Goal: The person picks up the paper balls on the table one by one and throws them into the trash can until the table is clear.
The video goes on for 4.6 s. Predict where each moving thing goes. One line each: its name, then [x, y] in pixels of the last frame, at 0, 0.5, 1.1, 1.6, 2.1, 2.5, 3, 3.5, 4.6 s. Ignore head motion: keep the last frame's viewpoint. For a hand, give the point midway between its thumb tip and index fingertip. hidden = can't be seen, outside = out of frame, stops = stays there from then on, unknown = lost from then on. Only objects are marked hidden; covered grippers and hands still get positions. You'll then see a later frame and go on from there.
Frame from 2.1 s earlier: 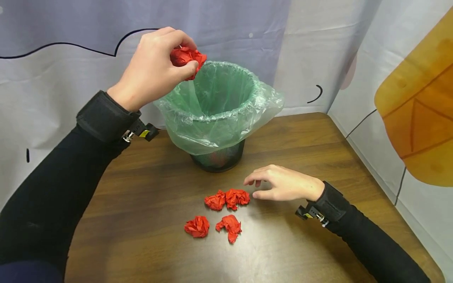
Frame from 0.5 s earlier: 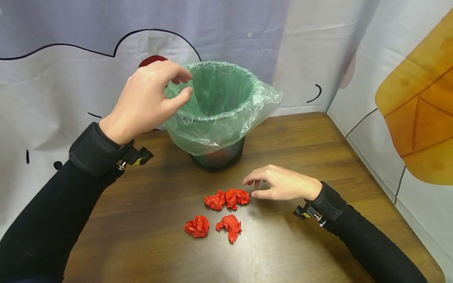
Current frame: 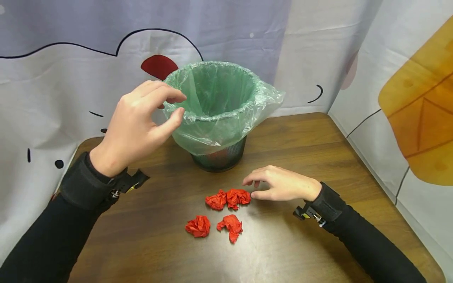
red crumpled paper ball: [238, 198] [238, 198] [238, 198] [238, 198] [238, 198] [239, 198] [241, 197] [243, 195] [250, 175]
left hand: [180, 107] [190, 151] [199, 179] [203, 190] stops
right hand: [244, 190] [243, 191] [240, 192] [236, 188] [234, 193] [234, 195] [237, 193] [239, 190] [247, 171]

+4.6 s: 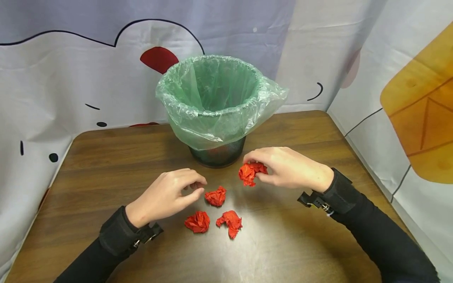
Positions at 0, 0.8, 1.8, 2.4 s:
red crumpled paper ball: [252, 172] [258, 150] [258, 96] [248, 77]
right hand: [248, 168] [255, 146] [257, 93] [246, 76]

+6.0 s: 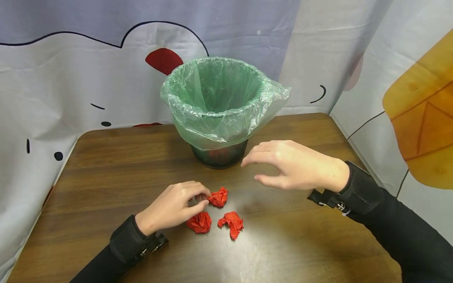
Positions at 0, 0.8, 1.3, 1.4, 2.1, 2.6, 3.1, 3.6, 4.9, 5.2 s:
red crumpled paper ball: [232, 223] [232, 223] [232, 223] [232, 223] [232, 225] [233, 227] [234, 227] [235, 224] [235, 180] [236, 162]
right hand: [247, 172] [239, 198] [231, 217] [229, 220] [226, 227] [227, 227] [229, 224] [230, 223] [229, 179] [231, 163]

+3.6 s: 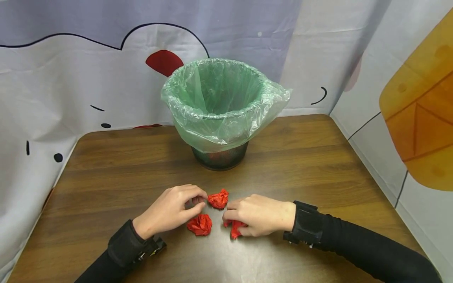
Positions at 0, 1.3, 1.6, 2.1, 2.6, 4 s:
red crumpled paper ball: [236, 226] [236, 183] [237, 165] [236, 137] [237, 102] hidden
right hand: [231, 225] [230, 181] [232, 165] [231, 140] [233, 104] [237, 89]

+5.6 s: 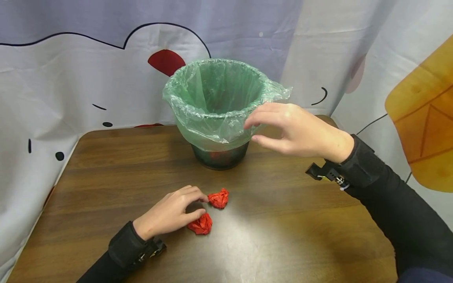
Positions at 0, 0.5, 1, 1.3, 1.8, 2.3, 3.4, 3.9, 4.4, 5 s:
red crumpled paper ball: [200, 224] [200, 224] [200, 224] [200, 224] [200, 224] [200, 224] [198, 212] [194, 197] [187, 175] [185, 146]
left hand: [205, 206] [204, 205] [203, 206] [202, 208] [204, 211] [206, 225] [203, 210] [198, 196] [190, 173] [190, 145]
right hand: [248, 135] [247, 150] [250, 161] [248, 167] [247, 172] unknown

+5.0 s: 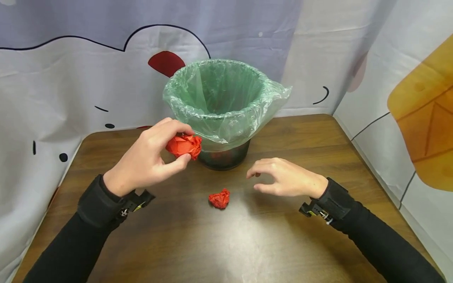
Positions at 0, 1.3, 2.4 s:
red crumpled paper ball: [184, 146] [183, 66] hidden
left hand: [190, 146] [189, 67] [206, 74]

